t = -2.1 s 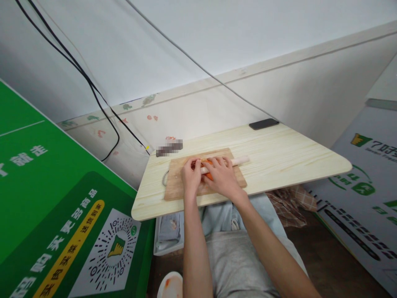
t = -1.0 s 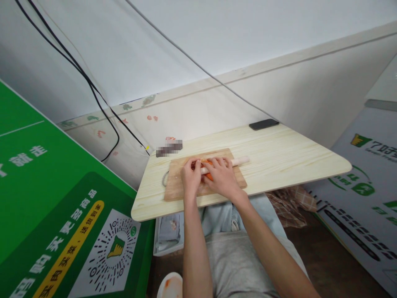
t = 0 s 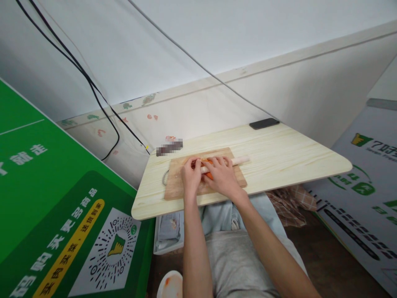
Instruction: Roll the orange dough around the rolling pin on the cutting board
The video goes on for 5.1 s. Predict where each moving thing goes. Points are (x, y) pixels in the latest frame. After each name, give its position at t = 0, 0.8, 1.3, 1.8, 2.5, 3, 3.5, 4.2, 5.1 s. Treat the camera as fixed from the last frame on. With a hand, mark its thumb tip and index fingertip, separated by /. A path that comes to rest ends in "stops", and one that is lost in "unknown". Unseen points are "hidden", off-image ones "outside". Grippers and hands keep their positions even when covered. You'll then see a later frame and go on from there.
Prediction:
right hand: (204, 173)/(202, 163) (204, 172)/(201, 162) (201, 168)/(200, 160) (201, 167)/(201, 161) (201, 169)/(200, 161) (201, 173)/(200, 160) (201, 180)/(200, 164) (201, 180)/(200, 163) (201, 176)/(199, 162)

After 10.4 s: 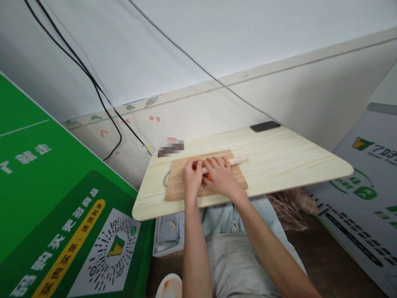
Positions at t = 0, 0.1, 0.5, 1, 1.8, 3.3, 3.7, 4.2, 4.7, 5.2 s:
right hand: (202, 175)/(203, 162) (203, 179)/(203, 164) (202, 178)/(203, 163) (203, 180)/(202, 164) (203, 177)/(202, 163) (202, 179)/(202, 163) (202, 177)/(201, 163) (203, 183)/(203, 167) (203, 178)/(202, 164) (204, 175)/(202, 163)

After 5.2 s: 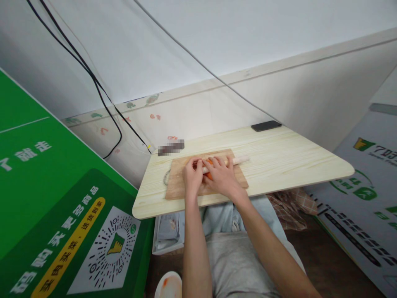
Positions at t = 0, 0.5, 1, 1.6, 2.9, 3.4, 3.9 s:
right hand: (204, 174)/(203, 162) (204, 175)/(203, 163) (204, 179)/(203, 164) (204, 179)/(203, 164) (205, 173)/(204, 162) (204, 180)/(202, 166) (203, 183)/(202, 165)

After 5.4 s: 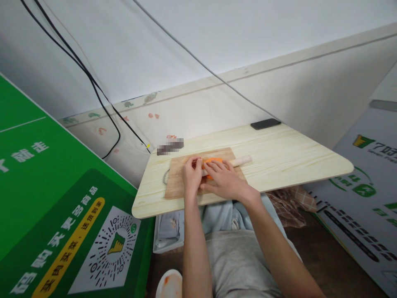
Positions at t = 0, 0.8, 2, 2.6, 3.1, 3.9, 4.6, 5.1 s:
wooden rolling pin: (226, 166) (225, 165) (226, 170) (220, 171) (219, 156) (220, 160) (217, 159) (211, 165)
left hand: (200, 159)/(202, 159) (200, 159)/(202, 159) (197, 159)/(201, 159) (188, 160)/(190, 159) (198, 161)/(194, 155) (217, 173)/(201, 155) (212, 171)/(194, 155) (186, 161)/(188, 157)
right hand: (202, 183)/(201, 165) (210, 174)/(204, 164) (220, 176)/(221, 169) (215, 174)/(212, 167) (224, 159)/(221, 156) (229, 165)/(220, 156) (226, 165)/(217, 156) (218, 166)/(206, 161)

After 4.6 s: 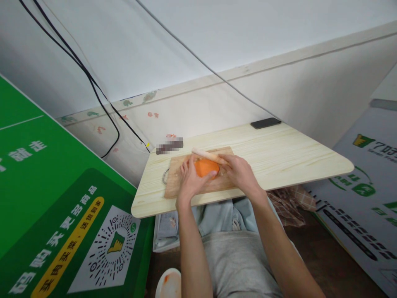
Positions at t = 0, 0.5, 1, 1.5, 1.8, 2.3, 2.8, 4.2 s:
wooden rolling pin: (217, 159) (211, 165) (212, 163) (210, 167) (199, 170) (202, 169) stops
left hand: (212, 170)/(194, 155) (186, 160)/(188, 157) (198, 157)/(202, 154) (206, 164)/(204, 161) (200, 164)/(199, 163) (206, 160)/(205, 158) (208, 167)/(208, 161) (214, 166)/(212, 161)
right hand: (226, 165)/(217, 155) (218, 165)/(206, 161) (223, 161)/(215, 152) (228, 154)/(223, 149) (220, 156)/(214, 153) (225, 157)/(217, 154) (220, 157)/(216, 157) (224, 158)/(217, 160)

